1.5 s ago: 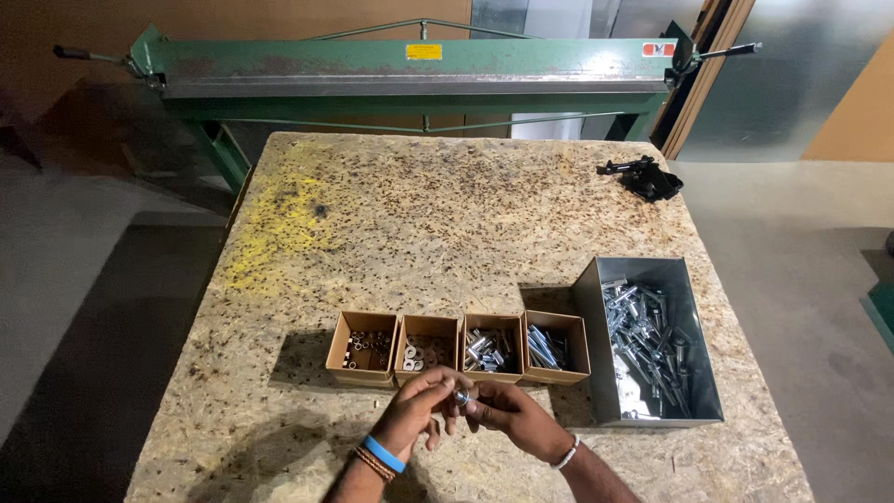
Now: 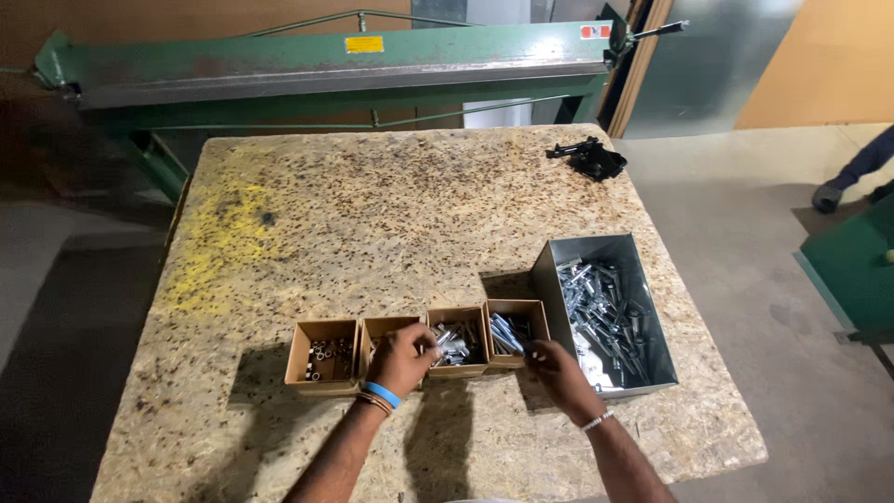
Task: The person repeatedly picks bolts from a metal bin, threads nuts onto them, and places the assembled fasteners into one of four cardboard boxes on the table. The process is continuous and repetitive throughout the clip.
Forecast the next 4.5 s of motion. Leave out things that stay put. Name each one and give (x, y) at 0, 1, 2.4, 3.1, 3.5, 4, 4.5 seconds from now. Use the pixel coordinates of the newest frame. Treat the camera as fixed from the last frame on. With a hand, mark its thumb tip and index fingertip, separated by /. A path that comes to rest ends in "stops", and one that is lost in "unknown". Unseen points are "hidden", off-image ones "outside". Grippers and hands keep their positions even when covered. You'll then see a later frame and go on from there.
steel anchor bolt: hidden hidden (486, 407) (461, 410) (463, 418) (468, 420) (463, 409)
left hand: (439, 350)/(435, 349) (445, 399)/(448, 402) (470, 414)/(475, 399) (451, 409)/(440, 409) (461, 414)/(445, 416) (454, 431)/(461, 416) (451, 414)/(453, 394)
right hand: (529, 366)/(522, 353) (602, 344)/(605, 341) (480, 418)/(487, 424) (458, 416)/(462, 422) (453, 448)/(451, 422) (447, 446)/(457, 425) (449, 420)/(448, 417)

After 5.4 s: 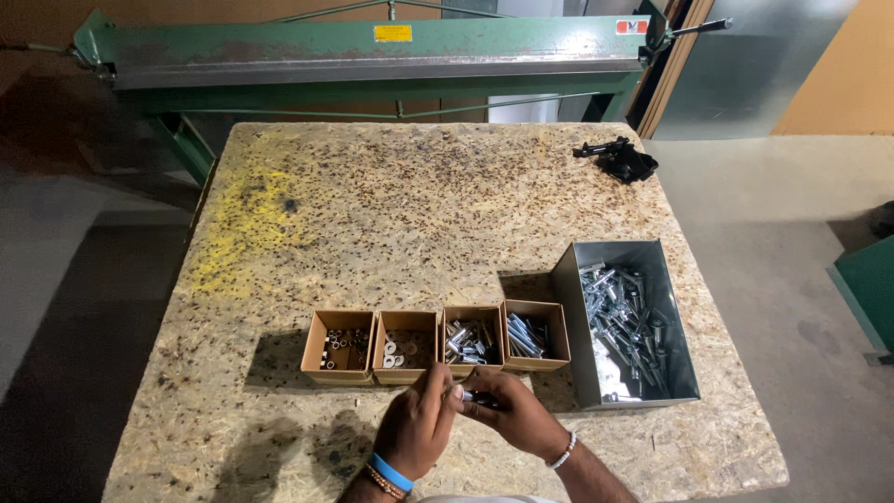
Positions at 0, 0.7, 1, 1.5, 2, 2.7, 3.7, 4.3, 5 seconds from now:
steel anchor bolt: (472, 397) (545, 381) (552, 397) (506, 377) (457, 384) (486, 395) (535, 334) hidden hidden
left hand: (457, 388)/(451, 391) (494, 483)/(498, 453) (510, 476)/(530, 465) (446, 397)/(449, 404) (430, 381)/(428, 354) (485, 381)/(489, 382) (451, 351)/(457, 341) (474, 379)/(480, 380) (456, 378)/(461, 379)
right hand: (452, 404)/(454, 408) (534, 389)/(537, 382) (538, 405)/(543, 407) (506, 382)/(504, 387) (457, 389)/(453, 391) (495, 400)/(479, 396) (535, 341)/(531, 330) (599, 355)/(598, 323) (642, 355)/(641, 360)

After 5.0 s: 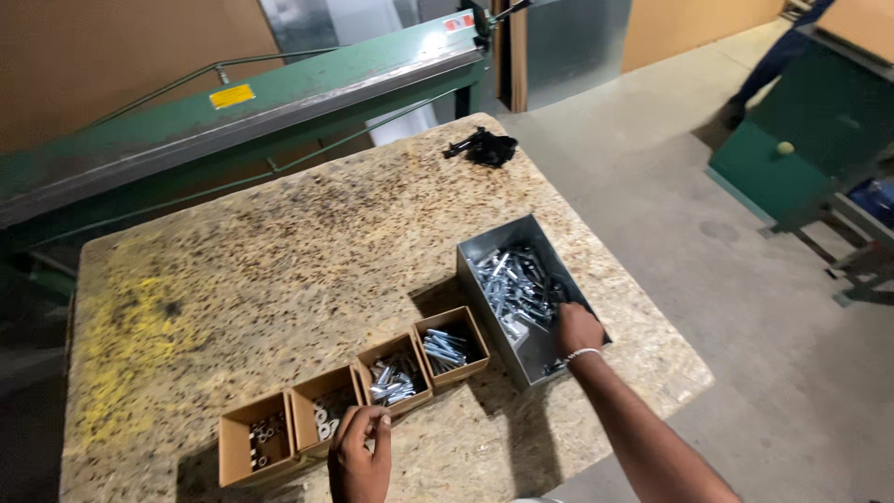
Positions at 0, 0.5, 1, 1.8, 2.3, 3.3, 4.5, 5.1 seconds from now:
steel anchor bolt: hidden (555, 320) (537, 330) (400, 436) (396, 449) (388, 447) (386, 436) (372, 431)
left hand: (382, 420)/(388, 418) (422, 409)/(407, 394) (425, 402)/(404, 378) (388, 449)/(391, 435) (382, 457)/(383, 450) (379, 454)/(381, 442) (331, 421)/(342, 452) (369, 436)/(368, 418)
right hand: (559, 317)/(560, 321) (549, 325)/(553, 319) (533, 336)/(528, 333) (402, 442)/(408, 453) (398, 453)/(399, 462) (392, 454)/(390, 463) (388, 443)/(391, 449) (382, 434)/(376, 432)

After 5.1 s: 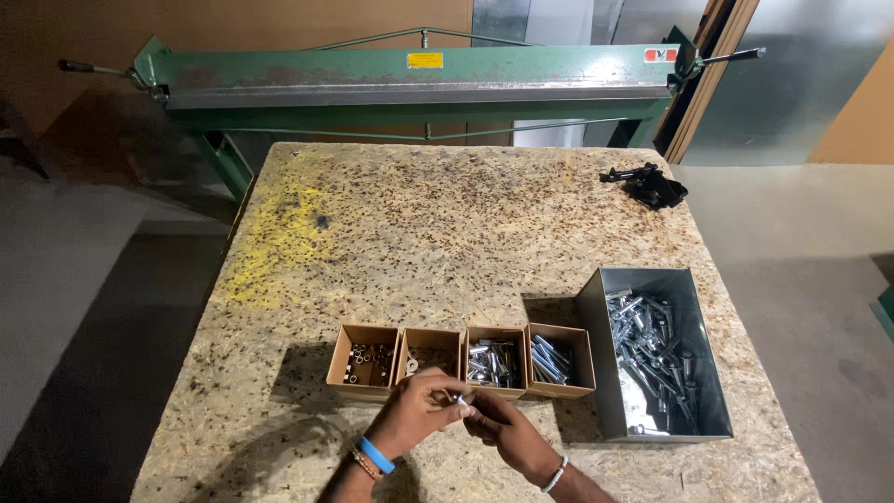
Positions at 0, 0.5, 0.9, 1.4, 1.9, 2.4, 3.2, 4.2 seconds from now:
steel anchor bolt: (462, 402) (483, 394) (506, 392) (547, 353) hidden hidden hidden hidden
steel anchor bolt: hidden hidden hidden hidden hidden hidden (527, 422) (501, 420)
left hand: (464, 405)/(466, 389) (453, 372)/(450, 352) (486, 382)/(488, 373) (489, 380)/(497, 377) (472, 396)/(479, 393) (483, 398)/(489, 398) (519, 425)/(518, 419) (496, 424)/(487, 419)
right hand: (468, 410)/(461, 405) (487, 398)/(474, 391) (510, 408)/(511, 388) (553, 360)/(549, 352) (668, 380)/(670, 379) (658, 383)/(662, 385) (529, 428)/(524, 437) (506, 428)/(496, 430)

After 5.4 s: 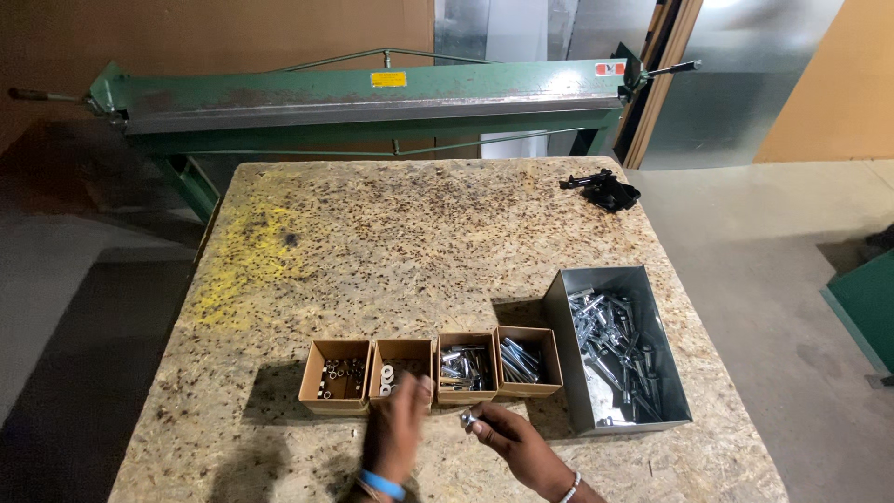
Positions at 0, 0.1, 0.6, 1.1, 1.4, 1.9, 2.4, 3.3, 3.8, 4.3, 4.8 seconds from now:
steel anchor bolt: (469, 418) (470, 414) (464, 412) (475, 410) (485, 423) (507, 400) (521, 354) hidden hidden hidden hidden
steel anchor bolt: hidden hidden hidden hidden hidden hidden hidden hidden (605, 382) (491, 404) (480, 392)
left hand: (425, 385)/(424, 392) (388, 367)/(381, 370) (470, 422)/(468, 396) (450, 383)/(445, 369) (481, 414)/(483, 417) (468, 391)/(470, 387) (460, 388)/(467, 374) (455, 406)/(460, 400) (466, 414)/(466, 404) (480, 410)/(487, 396) (473, 395)/(471, 391)
right hand: (471, 426)/(467, 429) (475, 422)/(468, 420) (471, 419)/(459, 405) (484, 415)/(476, 422) (488, 425)/(489, 430) (523, 411)/(516, 401) (531, 358)/(530, 351) (626, 381)/(622, 379) (605, 380)/(604, 377) (496, 406)/(485, 413) (485, 398)/(486, 410)

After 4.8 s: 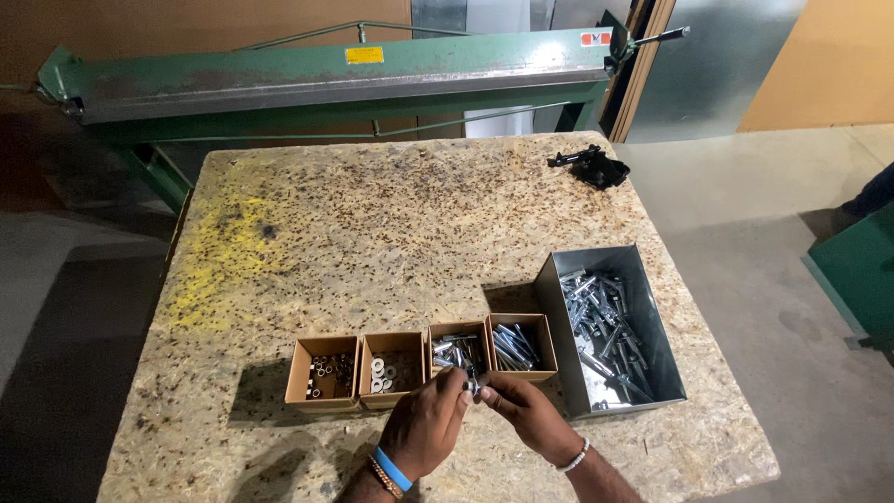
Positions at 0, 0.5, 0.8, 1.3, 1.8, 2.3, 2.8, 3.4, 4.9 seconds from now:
steel anchor bolt: (474, 387) (471, 388) (469, 388) (463, 399) (458, 399) (458, 400) (465, 397) (475, 404) hidden
left hand: (467, 392)/(464, 387) (472, 402)/(457, 396) (471, 393)/(456, 400) (462, 383)/(447, 418) (425, 376)/(428, 379) (418, 376)/(421, 366) (455, 385)/(447, 382) (477, 410)/(473, 400) (433, 400)/(443, 399)
right hand: (480, 392)/(481, 405) (479, 392)/(476, 404) (476, 394)/(473, 405) (464, 404)/(454, 402) (460, 402)/(459, 412) (465, 404)/(456, 404) (478, 408)/(469, 389) (483, 411)/(474, 408) (585, 361)/(589, 360)

